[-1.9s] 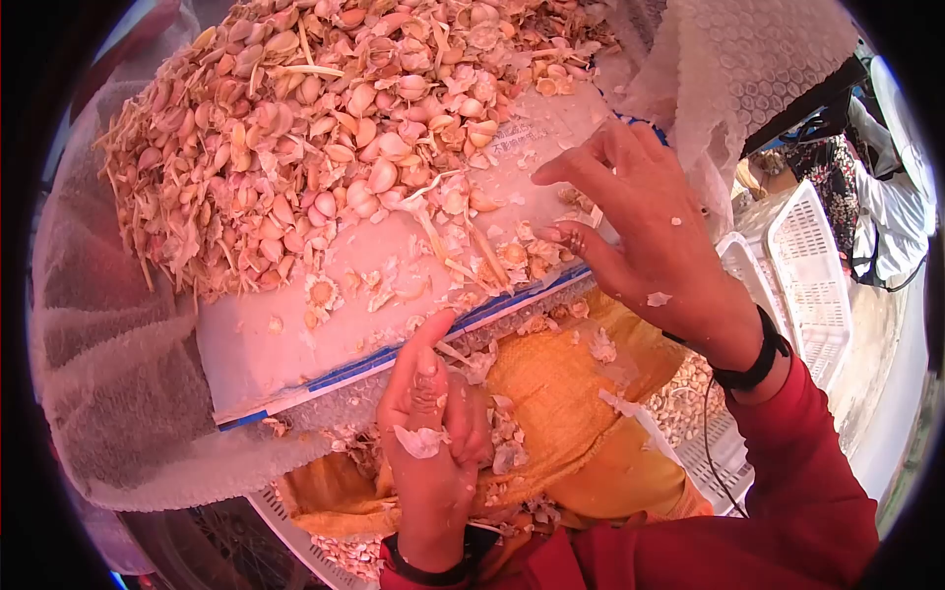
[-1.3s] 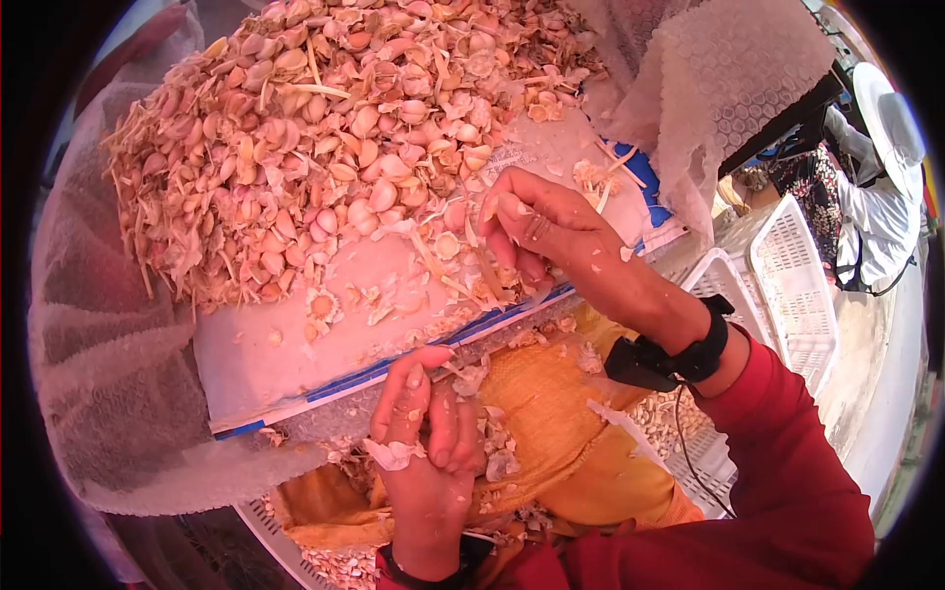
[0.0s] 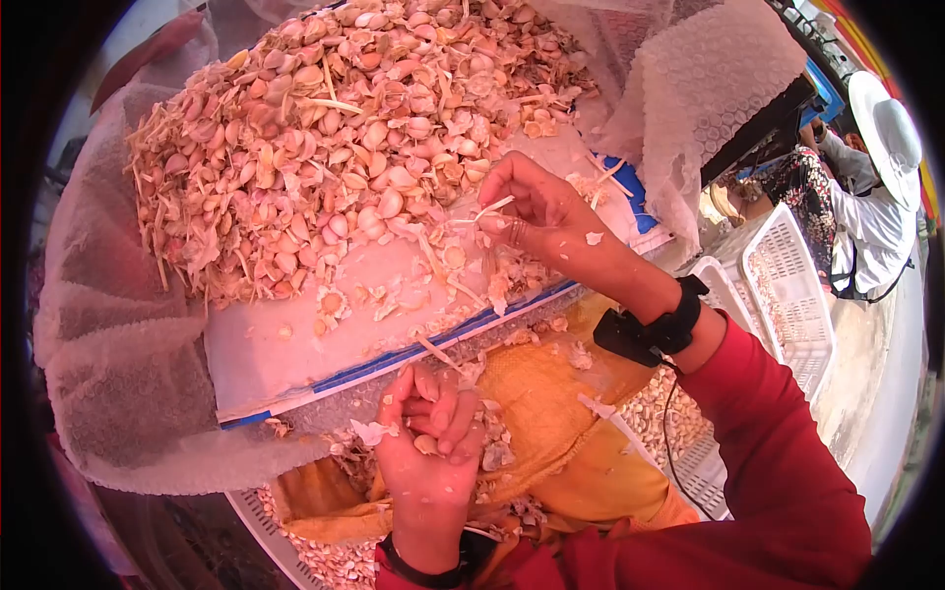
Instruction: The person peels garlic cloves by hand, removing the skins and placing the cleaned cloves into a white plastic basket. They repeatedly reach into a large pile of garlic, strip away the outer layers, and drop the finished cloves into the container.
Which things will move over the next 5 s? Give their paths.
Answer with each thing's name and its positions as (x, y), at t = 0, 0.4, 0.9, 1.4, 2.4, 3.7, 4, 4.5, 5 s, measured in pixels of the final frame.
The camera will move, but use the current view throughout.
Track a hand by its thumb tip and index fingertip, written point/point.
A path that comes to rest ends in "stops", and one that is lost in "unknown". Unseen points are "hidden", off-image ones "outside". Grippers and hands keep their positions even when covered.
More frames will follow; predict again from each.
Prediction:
small garlic clove: (425, 444) (442, 434) hidden hidden hidden hidden hidden hidden hidden
pink garlic clove: (493, 224) (527, 312) (458, 406) (442, 403) (394, 503) (409, 491) (374, 482) (362, 484) (406, 477)
large orange-pink garlic clove: hidden (484, 165) (484, 165) (473, 163) (802, 490) hidden hidden hidden hidden
small yellowish garlic clove: hidden hidden hidden hidden hidden (489, 194) (489, 194) (485, 223) hidden
left hand: (404, 373)/(423, 395) (419, 361)/(440, 380) (407, 342)/(444, 350) (421, 345)/(440, 362) (354, 442)/(374, 470) (372, 425)/(389, 452) (342, 423)/(355, 443) (326, 419)/(342, 447) (374, 412)/(391, 439)
right hand: (486, 233)/(487, 203) (548, 314)/(504, 286) (472, 382)/(451, 346) (487, 172)/(476, 147) (703, 302)/(589, 404) (760, 345)/(745, 337) (525, 226)/(521, 195) (488, 227)/(486, 199) outside

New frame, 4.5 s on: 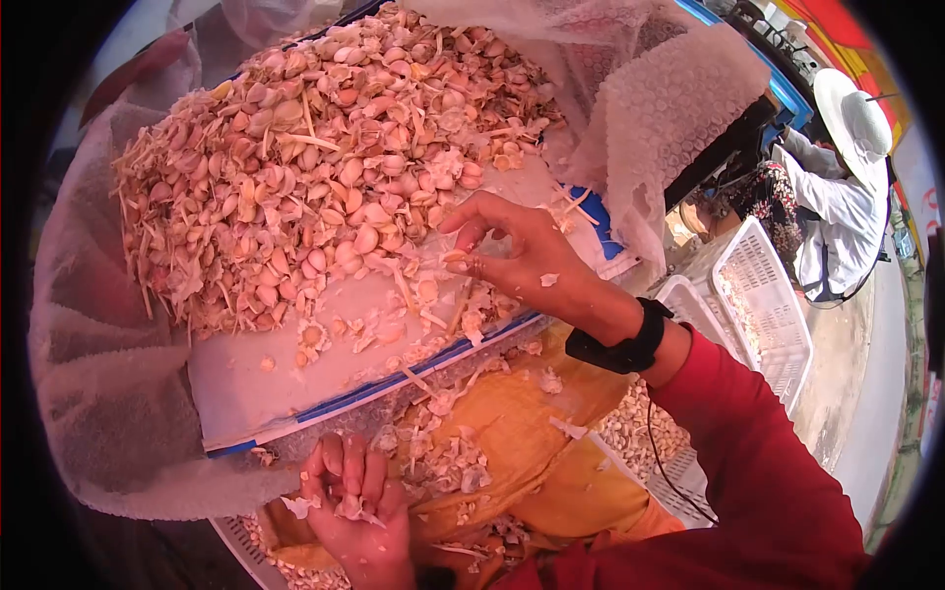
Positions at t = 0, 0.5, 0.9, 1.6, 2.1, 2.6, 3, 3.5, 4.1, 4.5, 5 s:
pink garlic clove: (350, 507) (392, 500) (394, 481) (396, 508) (410, 543) outside outside hidden hidden hidden hidden
plump pink garlic clove: (470, 176) (470, 176) (470, 176) (473, 282) (333, 536) outside outside outside outside outside outside
left hand: (313, 447)/(330, 473) (358, 439)/(376, 464) (367, 420)/(381, 446) (362, 448)/(379, 474) (367, 481)/(389, 513) outside outside outside outside outside outside
right hand: (459, 262)/(457, 236) outside (492, 164)/(483, 160) (456, 315)/(433, 277) outside unknown

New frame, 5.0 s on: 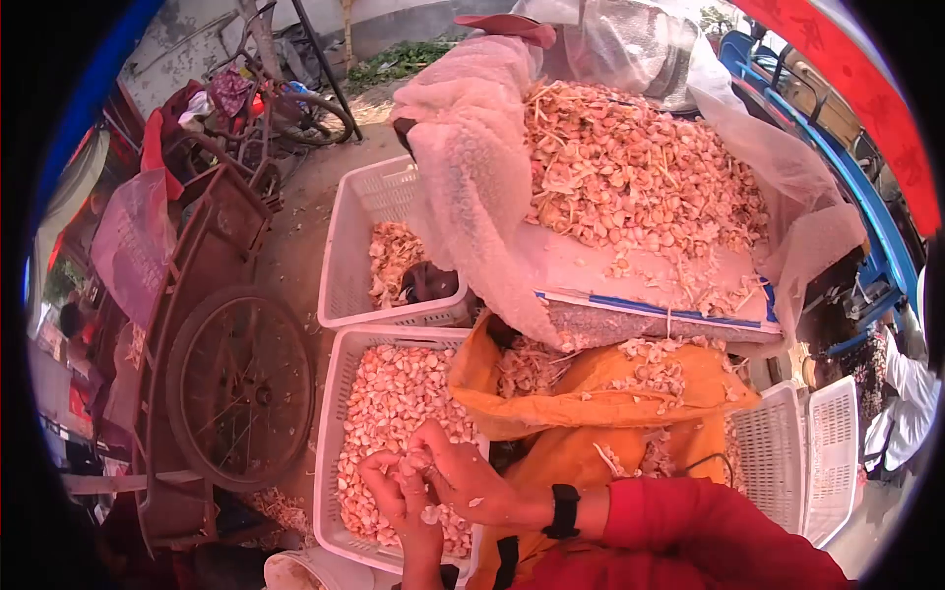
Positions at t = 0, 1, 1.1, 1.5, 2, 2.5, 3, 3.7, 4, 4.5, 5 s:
pale garlic clove: hidden hidden hidden hidden hidden hidden hidden (728, 258) (764, 262) (714, 288) (665, 311)
left hand: (405, 465)/(399, 458) (469, 372)/(458, 366) (516, 360)/(506, 357) (609, 317)/(601, 314) (641, 321)/(628, 323) (678, 348)/(673, 335) (656, 296)/(663, 304) (645, 306)/(656, 313) (664, 307)/(675, 316) (682, 305)/(693, 318) (658, 291)/(668, 297)
right hand: (415, 459)/(421, 448) (807, 364)/(781, 377) (787, 330)/(766, 345) (711, 250)/(704, 239) (729, 268)/(728, 258) (818, 326)/(807, 316) (718, 259)/(714, 247) (727, 261)/(727, 249) (766, 268)/(765, 253) (809, 295)/(811, 306) (720, 237)/(716, 231)

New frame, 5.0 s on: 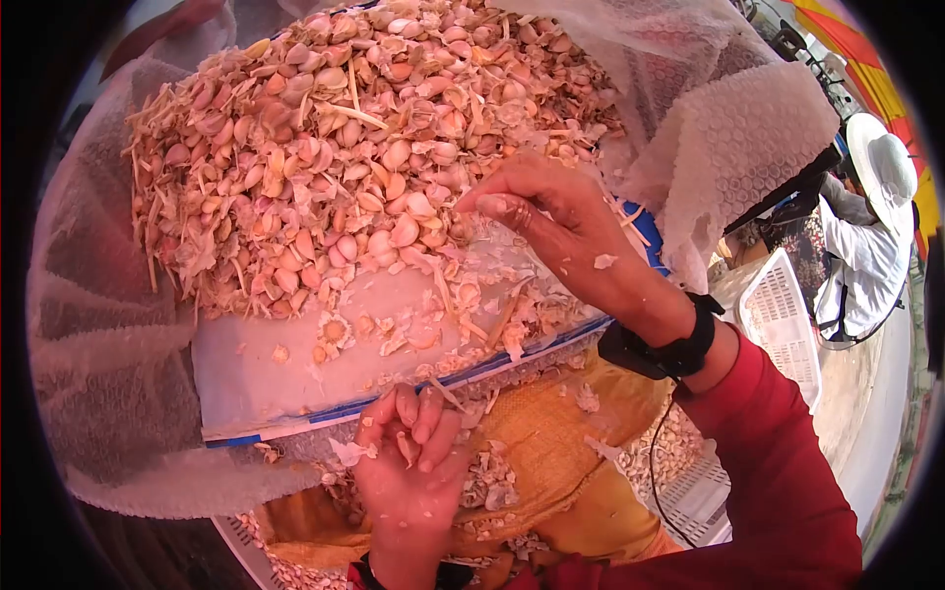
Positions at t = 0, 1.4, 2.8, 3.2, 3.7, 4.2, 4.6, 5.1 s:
pale garlic clove: (405, 445) (436, 451) (405, 410) (416, 424) (439, 411) (443, 416) (407, 390) (426, 390)
small garlic clove: hidden hidden (495, 206) (525, 239) (484, 301) (444, 361) (416, 405) (427, 409)
left hand: (385, 397)/(401, 416) (419, 402)/(440, 429) (398, 370)/(410, 392) (407, 385)/(423, 405) (435, 365)/(453, 394) (443, 372)/(459, 400) (400, 352)/(418, 377) (408, 356)/(433, 371)
right hand: (491, 211)/(477, 202) outside (491, 207)/(486, 189) (534, 253)/(519, 225) (650, 471)/(667, 430) outside/(710, 572) (489, 247)/(482, 223) (491, 290)/(486, 279)

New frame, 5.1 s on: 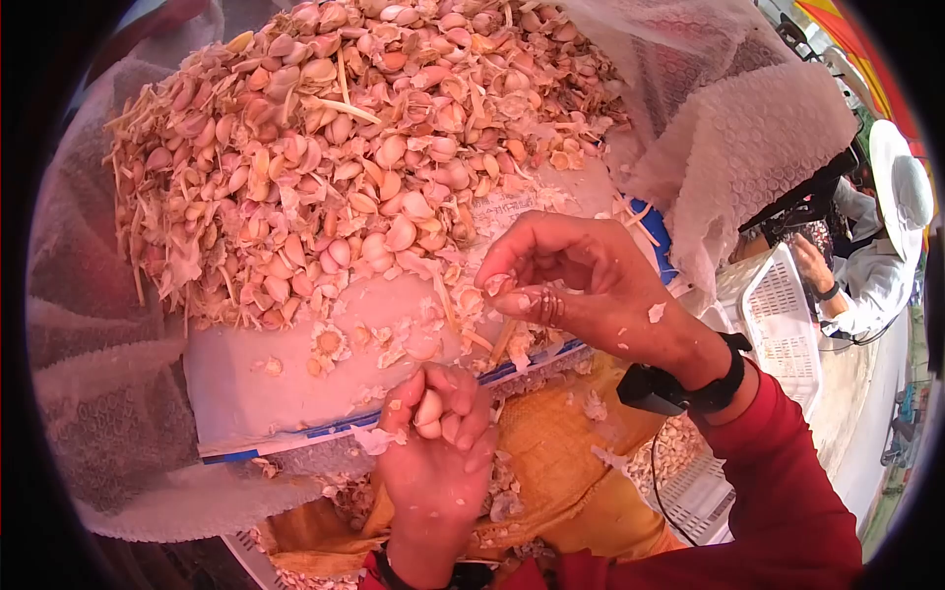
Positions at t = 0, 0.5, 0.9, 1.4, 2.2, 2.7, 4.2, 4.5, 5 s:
pale garlic clove: (428, 409) (423, 416) (433, 423) (436, 423) (439, 400) (443, 422) (442, 456) (450, 456) (456, 445)
small garlic clove: (430, 429) (403, 416) (414, 420) (418, 424) (418, 391) (422, 412) (420, 447) (427, 447) (436, 435)
slim garlic clove: (499, 285) (427, 397) (439, 397) (443, 400) (439, 377) (442, 398) (440, 432) (447, 434) (454, 421)
garlic clove with loose skin: hidden hidden hidden hidden hidden hidden (577, 344) (678, 550) (587, 476)
left hand: (407, 372)/(436, 390) (406, 370)/(426, 389) (412, 375)/(438, 388) (415, 374)/(444, 392) (414, 353)/(438, 372) (417, 372)/(439, 391) (411, 408)/(436, 427) (427, 405)/(450, 434) (436, 392)/(461, 421)
right hand: (499, 307)/(492, 293) (513, 188)/(506, 172) (540, 349)/(536, 297) (784, 586)/(770, 589) (525, 149)/(509, 125) (567, 213)/(554, 187) (642, 312)/(513, 267) (772, 513)/(666, 501) unknown

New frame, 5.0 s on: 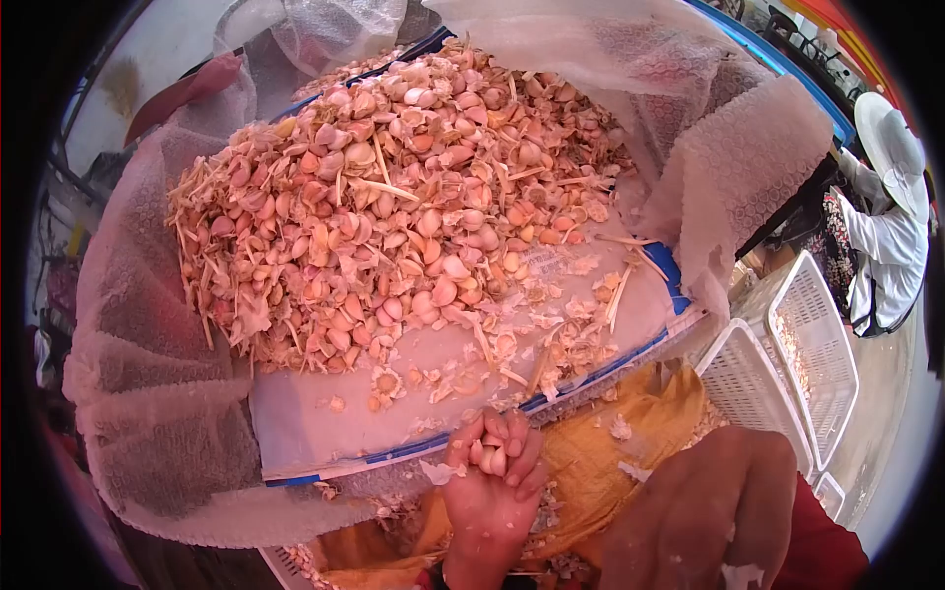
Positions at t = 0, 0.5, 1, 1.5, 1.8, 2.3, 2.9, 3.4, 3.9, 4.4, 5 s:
garlic clove with loose skin: (566, 454) (537, 428) (518, 410) (480, 432) (485, 445) (494, 452) (493, 429) (485, 445) (509, 426) (493, 435) (499, 434)
small brownish garlic clove: hidden hidden hidden (556, 238) (580, 307) (535, 384) (487, 455) (481, 469) (497, 457) (482, 459) (490, 460)
left hand: (477, 417)/(497, 439) (479, 415)/(498, 437) (461, 399)/(502, 397) (444, 397)/(467, 407) (447, 404)/(470, 420) (461, 408)/(487, 424) (456, 392)/(481, 402) (457, 403)/(476, 415) (468, 394)/(493, 393) (461, 396)/(481, 407) (462, 394)/(487, 409)
right hand: outside outside (532, 471)/(517, 435) (568, 243)/(555, 233) (587, 313)/(563, 302) outside (574, 237)/(565, 228) (588, 274)/(582, 268) (563, 328)/(538, 292) (576, 248)/(573, 228) (693, 580)/(680, 558)

